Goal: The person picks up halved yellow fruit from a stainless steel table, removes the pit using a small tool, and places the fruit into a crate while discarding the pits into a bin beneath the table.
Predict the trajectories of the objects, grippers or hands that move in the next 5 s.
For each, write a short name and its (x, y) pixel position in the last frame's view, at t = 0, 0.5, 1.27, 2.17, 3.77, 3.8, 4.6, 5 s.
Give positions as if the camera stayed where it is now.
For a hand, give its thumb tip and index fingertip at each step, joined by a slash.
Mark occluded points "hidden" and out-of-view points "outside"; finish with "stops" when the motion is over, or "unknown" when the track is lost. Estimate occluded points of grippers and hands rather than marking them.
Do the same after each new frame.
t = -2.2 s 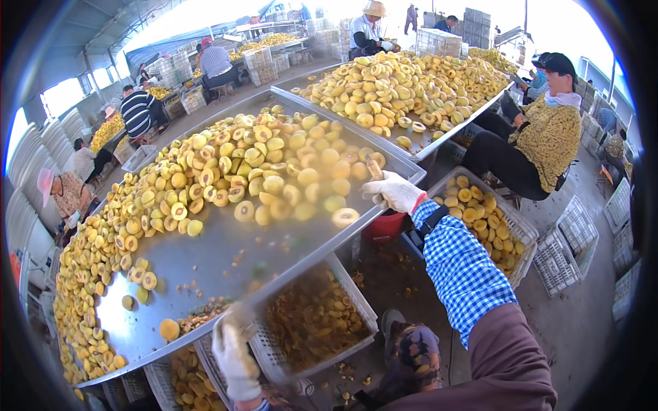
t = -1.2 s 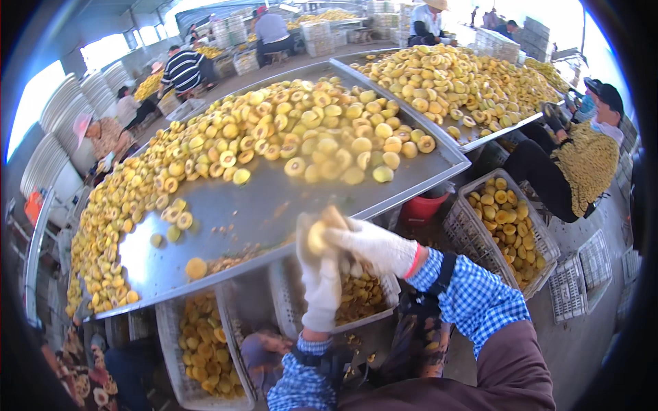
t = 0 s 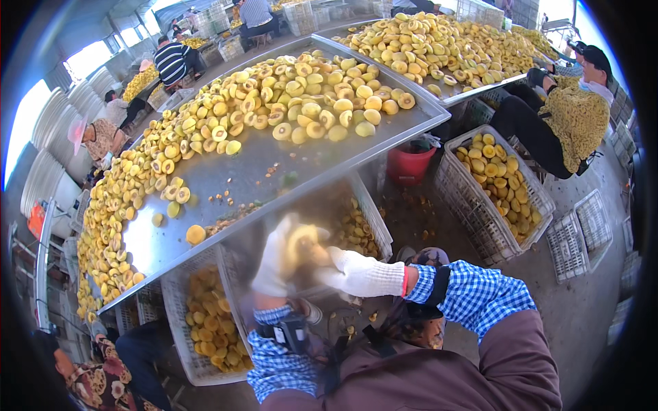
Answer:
pitting tool with wooden handle: (320, 254) (317, 263) (316, 263) (291, 257) hidden hidden (276, 170) (291, 146)
yellow peach half: (302, 242) (306, 246) (307, 245) (287, 245) hidden hidden hidden hidden
yellow peach half: hidden hidden hidden hidden hidden hidden (268, 187) (255, 206)
left hand: (288, 212)/(320, 226) (283, 220)/(314, 223) (293, 213)/(322, 226) (260, 225)/(283, 218) (272, 204)/(272, 196) (276, 201)/(276, 194) (264, 190)/(259, 181) (235, 200)/(256, 186)
right hand: (320, 273)/(329, 265) (315, 285)/(316, 290) (316, 280)/(330, 288) (305, 263)/(304, 277) (341, 118)/(343, 109) (343, 120)/(343, 109) (268, 191)/(263, 182) (280, 168)/(288, 144)

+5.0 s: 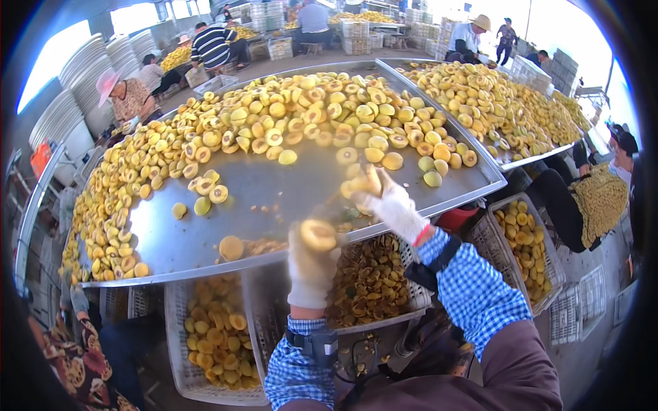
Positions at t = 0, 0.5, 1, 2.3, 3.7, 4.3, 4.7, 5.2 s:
pitting tool with wooden handle: (373, 180) (363, 252) (347, 206) (354, 267) (394, 278) (374, 280) (376, 289) (317, 246)
yellow peach half: (318, 235) (335, 238) (321, 218) (352, 246) hidden hidden hidden hidden
yellow peach half: (359, 186) (365, 202) (365, 202) (365, 202) (348, 205) (342, 251) (301, 272) (300, 238)
left hand: (295, 224)/(323, 213) (313, 222)/(331, 212) (304, 208)/(314, 201) (333, 221)/(354, 226) (353, 208)/(333, 201) (334, 235)/(342, 225) (280, 251)/(307, 244) (276, 214)/(306, 215)
right hand: (359, 202)/(367, 176) (360, 268)/(361, 260) (341, 221)/(347, 217) (355, 288)/(360, 276) (394, 295)/(397, 287) (381, 298)/(380, 280) (375, 305)/(381, 293) (330, 270)/(332, 248)

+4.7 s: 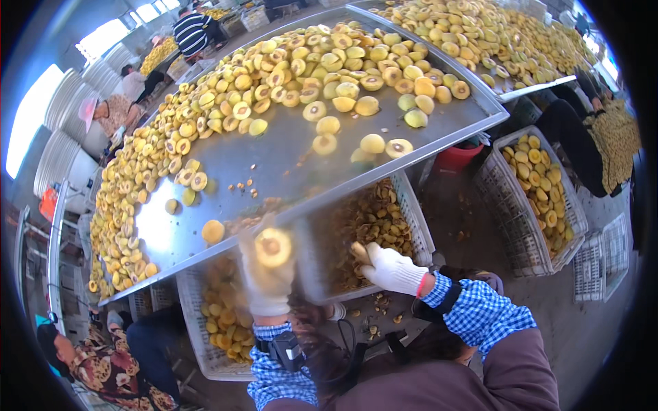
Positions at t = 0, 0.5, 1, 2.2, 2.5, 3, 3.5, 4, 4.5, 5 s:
pitting tool with wooden handle: (361, 253) (281, 219) (268, 199) (292, 207) (308, 210) (326, 226) (340, 238) (348, 245) (348, 248) (349, 254)
yellow peach half: (272, 248) (265, 213) (250, 193) (280, 199) (295, 200) (316, 209) (325, 221) (334, 227) (332, 230) (337, 235)
left hand: (243, 232)/(273, 218) (231, 196)/(266, 188) (223, 182)/(241, 179) (248, 175)/(279, 180) (261, 178)/(292, 182) (287, 180)/(320, 194) (287, 203)/(322, 195) (304, 209)/(333, 206) (300, 210)/(334, 207) (312, 204)/(345, 214)
right hand: (361, 271)/(369, 256) (299, 241)/(296, 218) (281, 206)/(286, 203) (299, 226)/(306, 216) (312, 236)/(317, 224) (334, 253)/(340, 235) (343, 266)/(348, 249) (353, 270)/(360, 251) (353, 272)/(361, 252) (352, 281)/(357, 266)

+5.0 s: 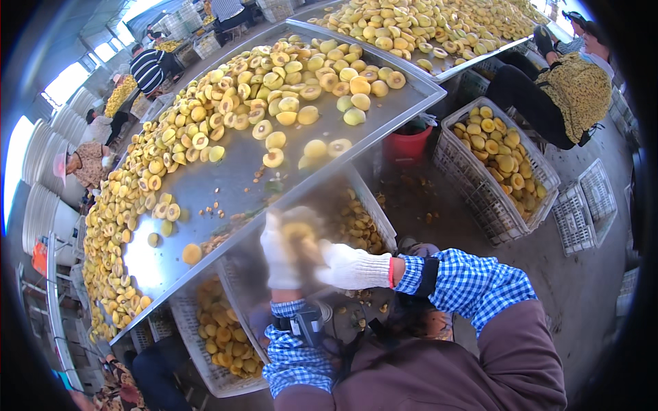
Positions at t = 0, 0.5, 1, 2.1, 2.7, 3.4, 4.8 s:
pitting tool with wooden handle: (311, 251) (315, 246) (317, 252) (351, 225) (367, 190) (323, 236) (307, 265)
yellow peach half: (315, 149) (315, 149) (315, 149) (315, 149) (310, 149) (303, 226) (265, 260)
left hand: (268, 211)/(300, 215) (274, 211)/(303, 208) (278, 206)/(313, 214) (201, 274)/(197, 276) (315, 150)/(306, 138) (274, 214)/(294, 205) (234, 255)/(260, 239)
right hand: (317, 274)/(321, 261) (325, 264)/(328, 253) (324, 274)/(324, 259) (347, 246)/(353, 234) (368, 209)/(371, 199) (328, 259)/(331, 239) (322, 284)/(333, 282)

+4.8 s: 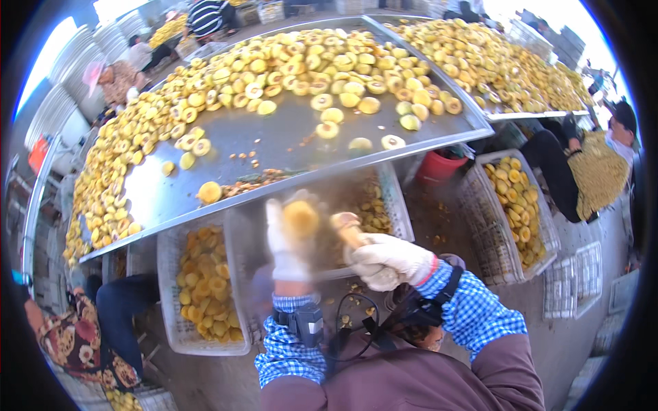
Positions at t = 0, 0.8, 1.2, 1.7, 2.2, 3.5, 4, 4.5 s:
pitting tool with wooden handle: (349, 233) (351, 228) (294, 213) (351, 190) (392, 191) (360, 224) (361, 226) (376, 214)
yellow peach half: (300, 218) (256, 220) (233, 221) (334, 203) (366, 209) (354, 202) (355, 203) (352, 214)
left hand: (269, 203)/(302, 196) (227, 283)/(218, 279) (239, 223)/(250, 209) (321, 219)/(318, 185) (331, 201)/(348, 185) (321, 195)/(338, 184) (319, 194)/(337, 184) (320, 196)/(351, 198)
right hand: (357, 256)/(367, 257) (353, 245)/(357, 244) (287, 237)/(294, 229) (338, 208)/(353, 200) (380, 206)/(375, 209) (359, 245)/(373, 237) (360, 246)/(373, 232) (383, 235)/(382, 206)

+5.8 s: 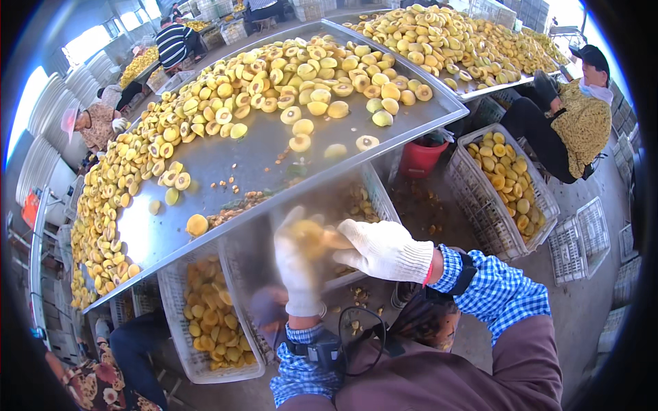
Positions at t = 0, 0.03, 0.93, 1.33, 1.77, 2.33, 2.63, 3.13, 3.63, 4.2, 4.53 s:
pitting tool with wooden handle: (334, 239) (335, 241) (340, 236) (332, 242) (330, 245) (328, 250) (323, 253) (316, 251) (323, 244) (324, 248) (342, 235)
yellow peach half: (306, 237) (307, 238) (310, 243) (311, 243) (307, 244) (306, 248) (305, 250) (303, 253) (297, 248) (307, 249) (278, 244)
left hand: (284, 232)/(298, 211) (285, 233)/(298, 211) (278, 239)/(302, 217) (287, 242)/(302, 217) (287, 244)/(296, 220) (293, 250)/(297, 221) (293, 252)/(299, 225) (300, 254)/(296, 232) (286, 250)/(287, 226) (300, 246)/(298, 225) (255, 238)/(264, 220)
right hand: (340, 254)/(353, 239) (341, 256)/(354, 240) (349, 253)/(355, 233) (346, 256)/(349, 237) (344, 260)/(348, 240) (341, 263)/(344, 244) (342, 260)/(340, 244) (338, 258)/(341, 252) (342, 256)/(344, 246) (343, 257)/(345, 244) (354, 250)/(360, 237)

